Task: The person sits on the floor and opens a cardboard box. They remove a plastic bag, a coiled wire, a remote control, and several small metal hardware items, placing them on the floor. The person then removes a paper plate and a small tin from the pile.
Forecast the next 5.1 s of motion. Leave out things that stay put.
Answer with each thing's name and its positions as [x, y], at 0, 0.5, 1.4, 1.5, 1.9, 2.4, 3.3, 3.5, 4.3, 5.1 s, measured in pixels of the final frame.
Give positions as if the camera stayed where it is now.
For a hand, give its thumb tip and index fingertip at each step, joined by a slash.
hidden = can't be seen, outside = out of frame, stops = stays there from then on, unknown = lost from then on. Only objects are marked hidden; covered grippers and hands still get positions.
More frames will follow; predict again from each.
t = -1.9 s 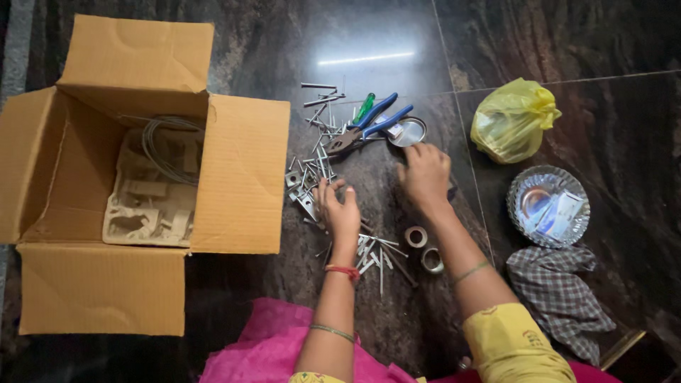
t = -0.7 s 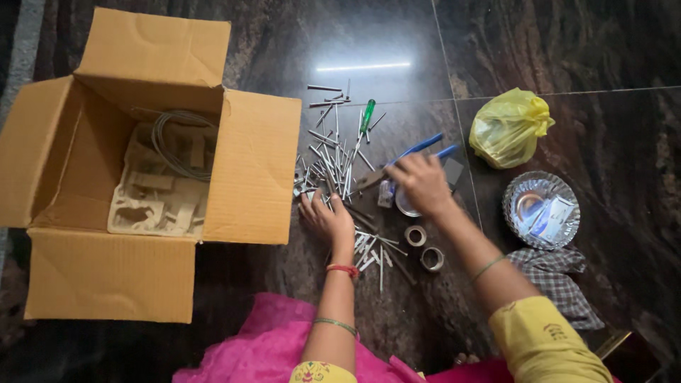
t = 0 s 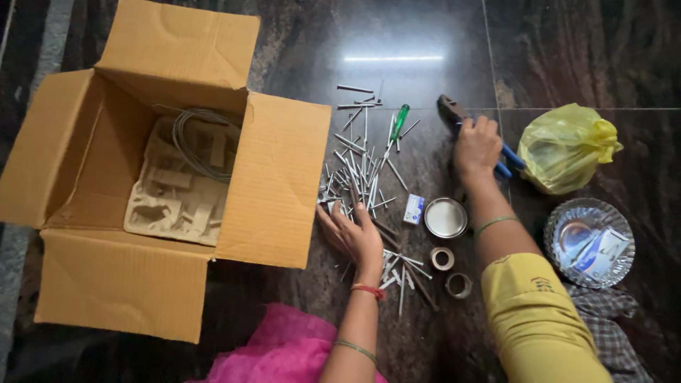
blue-handled pliers: [477, 135] [471, 185] [530, 191] stops
black keypad phone: [487, 231] [487, 231] [570, 303] [564, 301] [529, 264] [653, 257] [648, 254] [654, 256] outside outside
round metal tin lid: [445, 218] [445, 218] [445, 218] [445, 218] [445, 218] [445, 218] [445, 218] [445, 218] [445, 218] [451, 239]
left hand: [360, 205]/[336, 201] [360, 203]/[334, 200] [480, 262]/[473, 246] [484, 271]/[480, 257] [504, 273]/[490, 252] [498, 265]/[485, 248] [478, 252]/[477, 245] [473, 249]/[473, 241] [468, 248]/[463, 240] [450, 241]/[445, 227]
right hand: [468, 130]/[468, 127] [469, 189]/[478, 174] [477, 262]/[504, 239] [473, 265]/[507, 236] [480, 252]/[500, 236] [591, 231]/[614, 242] [595, 247]/[613, 252] [583, 245]/[610, 247] [489, 223]/[496, 215] [473, 240]/[475, 230]

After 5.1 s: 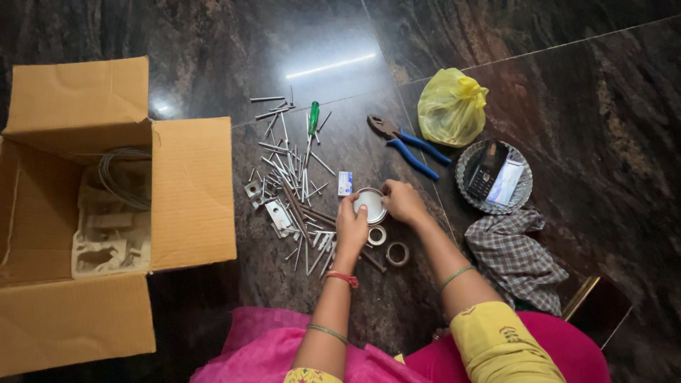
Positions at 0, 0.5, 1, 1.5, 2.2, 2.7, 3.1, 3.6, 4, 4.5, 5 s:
round metal tin lid: [369, 205] [386, 192] [436, 189] [487, 177] [482, 171] stops
small blue and white box: [345, 183] [345, 183] [345, 183] [345, 183] [345, 183] [345, 183] [345, 183] [345, 183] [337, 193] [341, 204] [344, 208]
left hand: [362, 206]/[357, 196] [375, 206]/[368, 195] [419, 226]/[408, 200] [419, 226]/[401, 200] [415, 226]/[399, 202] [390, 215]/[387, 204] [361, 207]/[361, 201] [342, 204]/[340, 198] [342, 203]/[339, 197] [343, 201]/[335, 192] [348, 205]/[339, 192]
right hand: [383, 199]/[383, 191] [399, 185]/[399, 179] [450, 182]/[450, 172] [504, 176]/[510, 169] [462, 169]/[488, 161] [432, 166]/[443, 160] [378, 211]/[377, 206] [356, 205]/[341, 179] [345, 204]/[341, 183] [357, 220]/[350, 177] [378, 251]/[361, 213]

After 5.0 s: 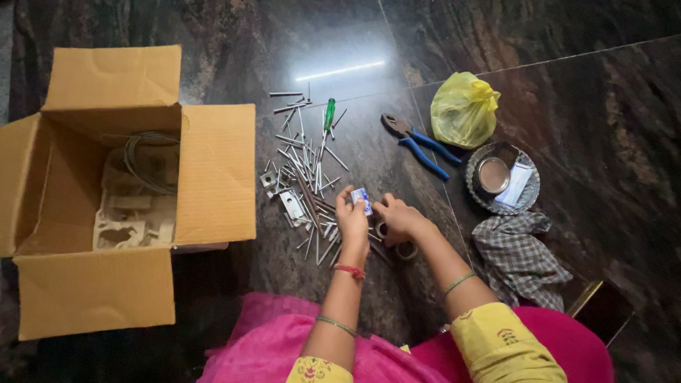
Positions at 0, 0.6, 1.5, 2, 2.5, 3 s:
small blue and white box: [361, 201] [364, 204] [365, 206] [366, 209] [389, 212] [479, 206]
small tape roll with pale rim: [383, 229] [387, 216] [394, 196] [391, 199] [433, 175] [511, 174]
dark tape roll: [405, 249] [406, 250] [394, 206] [391, 208] [424, 180] [503, 178]
left hand: [362, 200]/[352, 187] [364, 203]/[357, 189] [365, 205]/[356, 192] [365, 207]/[355, 195] [387, 212]/[381, 195] [481, 204]/[475, 188]
right hand: [389, 246]/[374, 208] [397, 256]/[401, 237] [391, 213]/[389, 184] [392, 219]/[390, 184] [425, 191]/[430, 164] [510, 191]/[517, 161]

